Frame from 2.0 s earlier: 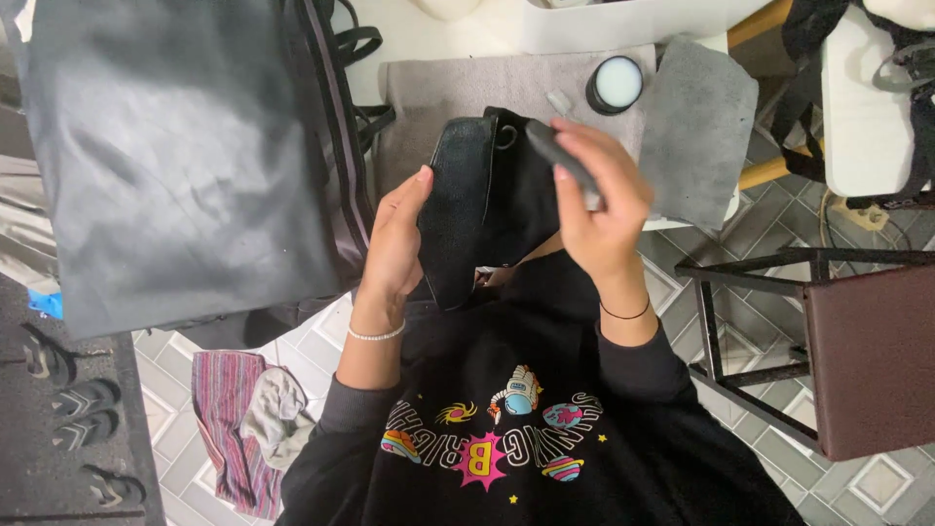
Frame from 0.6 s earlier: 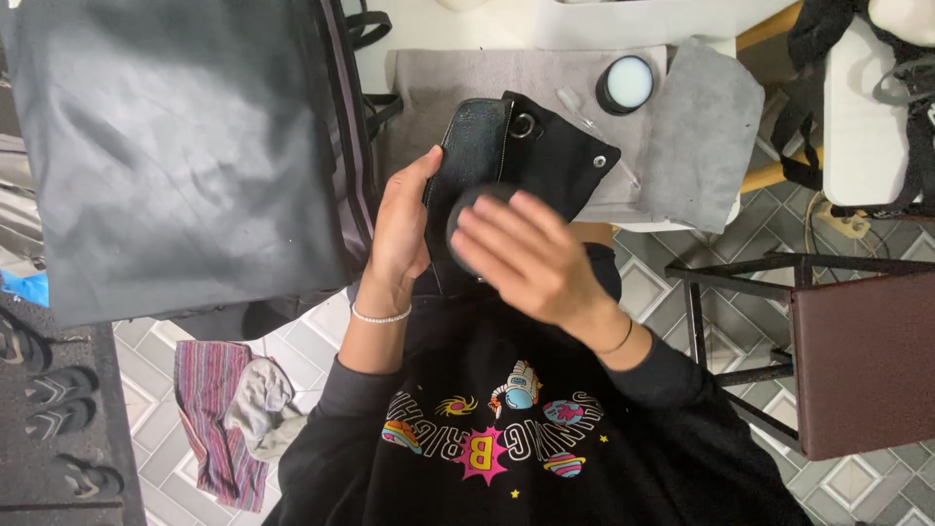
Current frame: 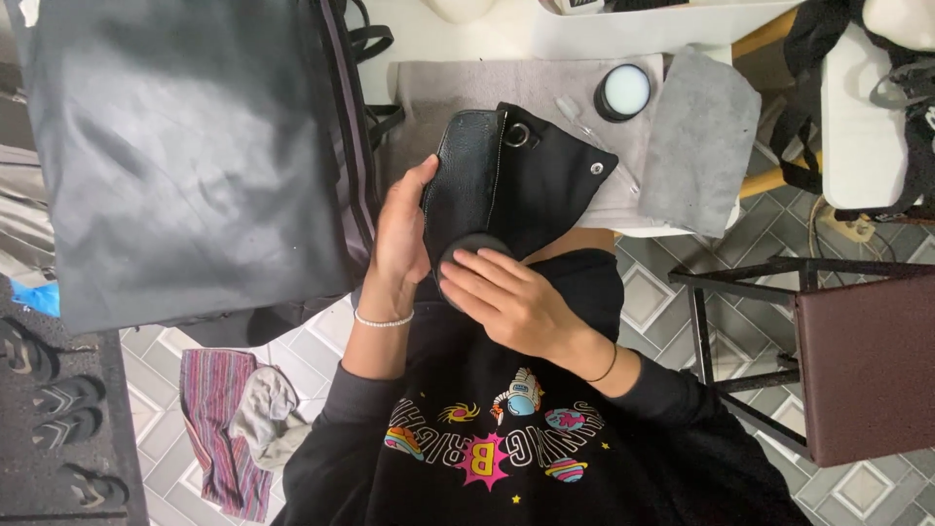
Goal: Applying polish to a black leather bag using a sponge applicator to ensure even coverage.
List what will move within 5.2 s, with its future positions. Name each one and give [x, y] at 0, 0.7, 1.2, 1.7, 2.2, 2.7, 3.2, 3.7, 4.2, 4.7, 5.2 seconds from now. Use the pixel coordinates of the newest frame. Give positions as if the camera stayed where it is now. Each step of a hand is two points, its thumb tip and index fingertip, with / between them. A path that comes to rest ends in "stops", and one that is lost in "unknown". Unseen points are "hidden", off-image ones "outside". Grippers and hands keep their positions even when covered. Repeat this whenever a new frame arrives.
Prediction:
round dark sponge applicator: [476, 267] [474, 266] [469, 254] [541, 141] [539, 130] [540, 151] [508, 145] [537, 132] [513, 163] [511, 192] [528, 205]
left hand: [436, 146]/[442, 154] [418, 160]/[439, 176] [432, 153]/[454, 168] [436, 159]/[465, 165] [443, 160]/[462, 170] [436, 154]/[457, 161] [439, 154]/[456, 159] [433, 156]/[462, 166] [435, 139]/[446, 157] [443, 135]/[446, 156] [443, 123]/[431, 140]
right hand: [466, 283]/[436, 282] [464, 283]/[435, 280] [461, 267]/[427, 260] [541, 134]/[546, 98] [532, 119]/[550, 84] [531, 145]/[540, 119] [507, 139]/[496, 123] [539, 120]/[536, 99] [506, 145]/[505, 127] [497, 180]/[492, 162] [520, 188]/[516, 172]

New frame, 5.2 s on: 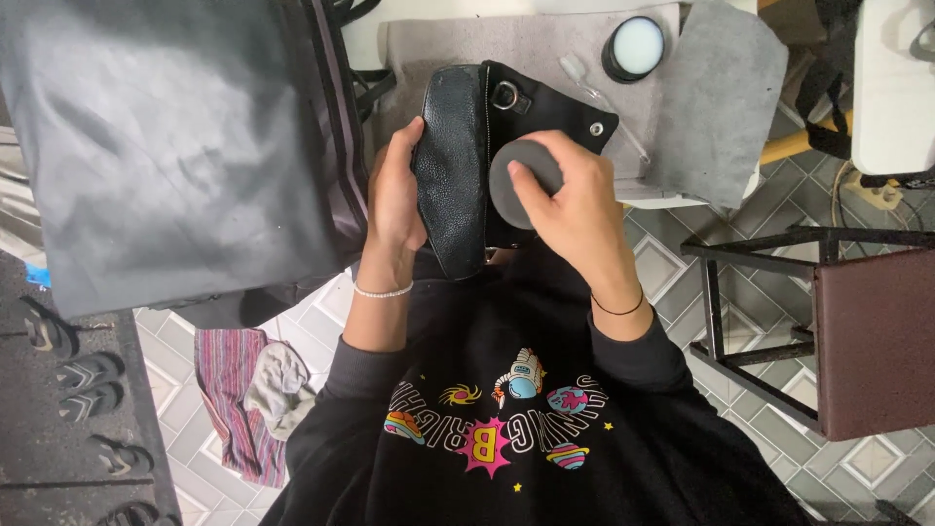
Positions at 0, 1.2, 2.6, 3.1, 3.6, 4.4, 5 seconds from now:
round dark sponge applicator: [526, 181] [480, 182] [491, 106] [484, 241] [497, 46] [463, 108] [471, 195]
left hand: [431, 93]/[424, 113] [416, 103]/[409, 122] [427, 105]/[425, 119] [424, 116]/[426, 116] [421, 124]/[443, 118] [422, 117]/[439, 124] [418, 122]/[416, 127]
right hand: [518, 163]/[512, 146] [467, 208]/[444, 210] [499, 122]/[454, 126] [495, 247]/[464, 269] [497, 80]/[450, 74] [457, 143]/[432, 147] [463, 228]/[441, 225]

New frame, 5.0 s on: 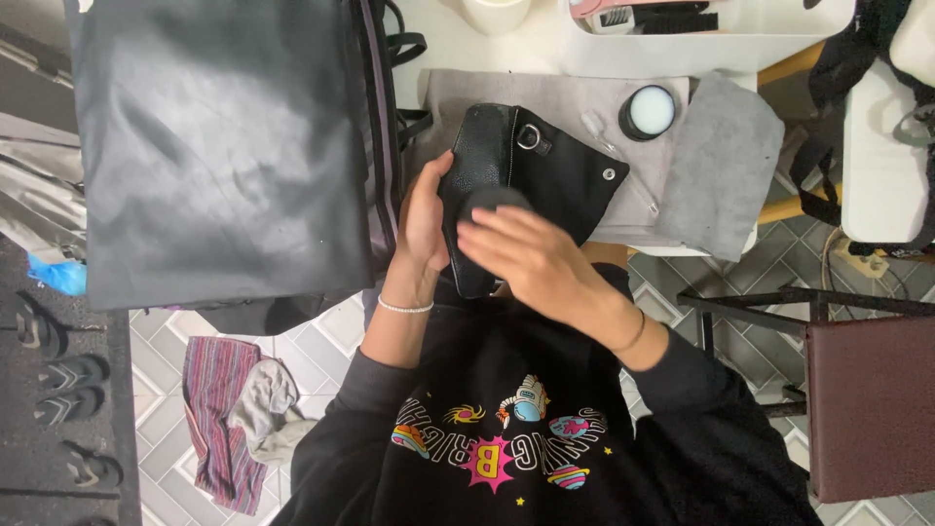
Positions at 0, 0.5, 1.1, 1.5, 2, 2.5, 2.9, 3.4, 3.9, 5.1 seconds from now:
black leather bag: [522, 187] [512, 197] [521, 183] [513, 191] [521, 184] [521, 182] [527, 189] [531, 183] [525, 179] [510, 169]
round dark sponge applicator: [494, 222] [516, 115] [502, 212] [496, 164] [510, 274] [489, 271] [487, 241] [494, 204] [488, 201] [505, 142]
left hand: [448, 153]/[442, 158] [447, 152]/[464, 142] [459, 130]/[445, 138] [433, 158]/[450, 160] [443, 142]/[445, 151] [431, 144]/[446, 140] [445, 155]/[468, 154] [458, 233]/[473, 195] [508, 268]/[492, 226] [480, 211]/[490, 179]
right hand: [484, 252]/[463, 248] [513, 134]/[476, 128] [499, 234]/[467, 235] [497, 182]/[462, 183] [507, 299]/[478, 294] [482, 285]/[463, 277] [476, 245]/[458, 237] [479, 215]/[461, 200] [483, 211]/[460, 197] [518, 159]/[479, 148]

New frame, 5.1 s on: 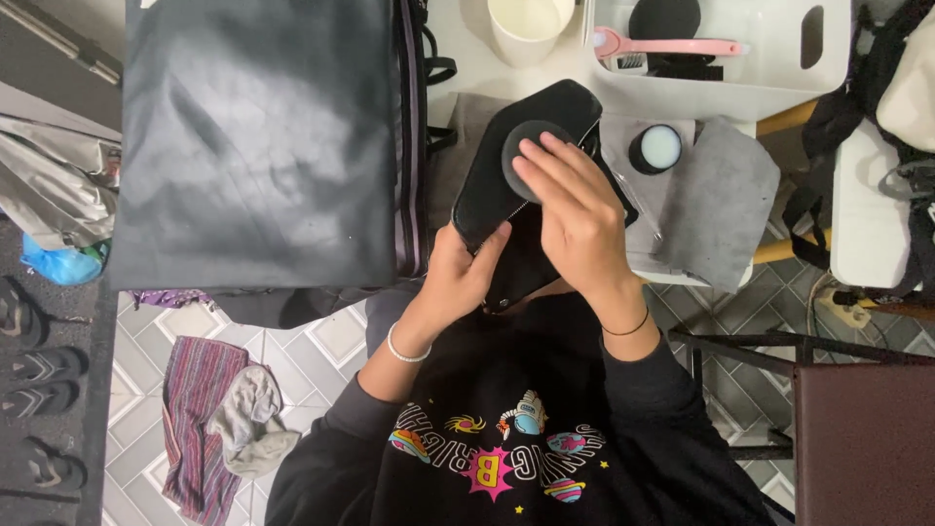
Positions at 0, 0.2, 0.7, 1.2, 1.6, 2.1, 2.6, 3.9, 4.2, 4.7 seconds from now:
black leather bag: [533, 187] [543, 174] [545, 173] [534, 176] [539, 170] [541, 173] [548, 185] [555, 181] [557, 181] [540, 209]
round dark sponge applicator: [538, 159] [500, 205] [507, 203] [535, 171] [505, 213] [531, 181] [531, 177] [503, 229] [505, 229] [585, 149]
left hand: [501, 224]/[514, 195] [485, 238]/[500, 223] [495, 232]/[506, 200] [502, 229]/[501, 197] [500, 227]/[497, 193] [504, 238]/[505, 223] [506, 238]/[522, 229] [505, 240]/[502, 237] [497, 242]/[495, 247] [498, 248]/[515, 237]
right hand: [548, 176]/[513, 162] [507, 231]/[472, 228] [515, 233]/[478, 235] [550, 201]/[503, 199] [517, 242]/[473, 247] [538, 219]/[500, 211] [532, 206]/[492, 199] [512, 260]/[477, 258] [490, 267]/[461, 259] [589, 164]/[545, 150]

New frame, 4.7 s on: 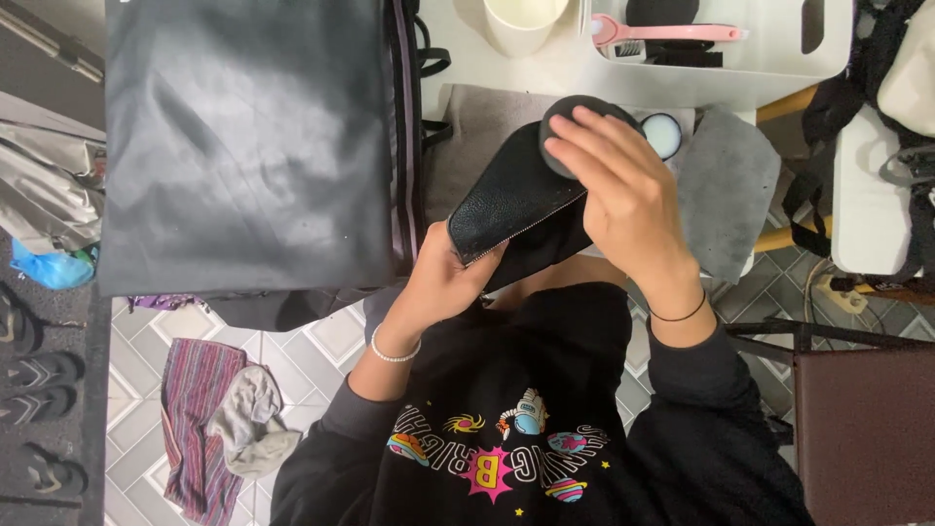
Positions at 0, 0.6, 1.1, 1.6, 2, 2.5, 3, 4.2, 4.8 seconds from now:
black leather bag: [541, 202] [551, 173] [545, 194] [547, 171] [548, 176] [539, 178] [542, 190] [536, 213] [526, 192]
round dark sponge applicator: [587, 139] [524, 213] [617, 128] [552, 221] [536, 238] [559, 200] [595, 157] [715, 216] [727, 191]
left hand: [499, 242]/[515, 230] [503, 231]/[517, 228] [507, 231]/[502, 235] [499, 233]/[515, 227] [507, 231]/[515, 220] [496, 225]/[513, 206] [509, 225]/[511, 216] [512, 239]/[508, 207] [493, 183]/[454, 116]
right hand: [592, 154]/[546, 140] [515, 250]/[481, 243] [646, 158]/[641, 108] [558, 269]/[512, 256] [544, 258]/[496, 258] [577, 222]/[517, 210] [598, 183]/[565, 162] [735, 223]/[759, 195] [749, 192]/[777, 165]

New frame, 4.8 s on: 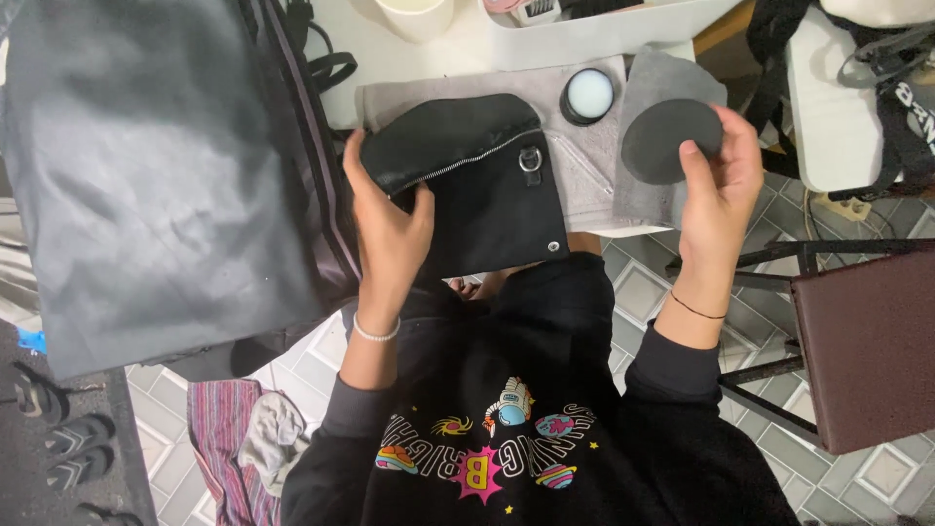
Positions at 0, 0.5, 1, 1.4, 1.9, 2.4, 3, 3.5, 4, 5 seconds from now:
round dark sponge applicator: [672, 142] [625, 70] [680, 102] [661, 92] [656, 111] [656, 103] [626, 94] stops
small black polish jar: [586, 96] [586, 96] [586, 96] [586, 96] [588, 99] [607, 100] hidden hidden [580, 121] [580, 121]
clear toothbrush: [574, 150] [574, 150] [574, 150] [574, 150] [574, 150] [574, 150] [574, 150] [593, 160] [511, 252] [507, 241]
left hand: [420, 190]/[359, 132] [413, 176]/[349, 142] [447, 209]/[378, 177] [531, 210]/[508, 159] [593, 139]/[573, 61] [602, 133]/[591, 57] [453, 263]/[428, 225] [445, 289]/[388, 251] [426, 281]/[401, 267] [377, 267]/[428, 246]
right hand: [688, 143]/[710, 108] [642, 60]/[653, 11] [708, 85]/[709, 57] [694, 73]/[688, 48] [628, 130]/[683, 78] [636, 122]/[683, 64] [595, 154]/[592, 140] [609, 186]/[602, 178] [522, 269]/[504, 261] [523, 256]/[503, 242]

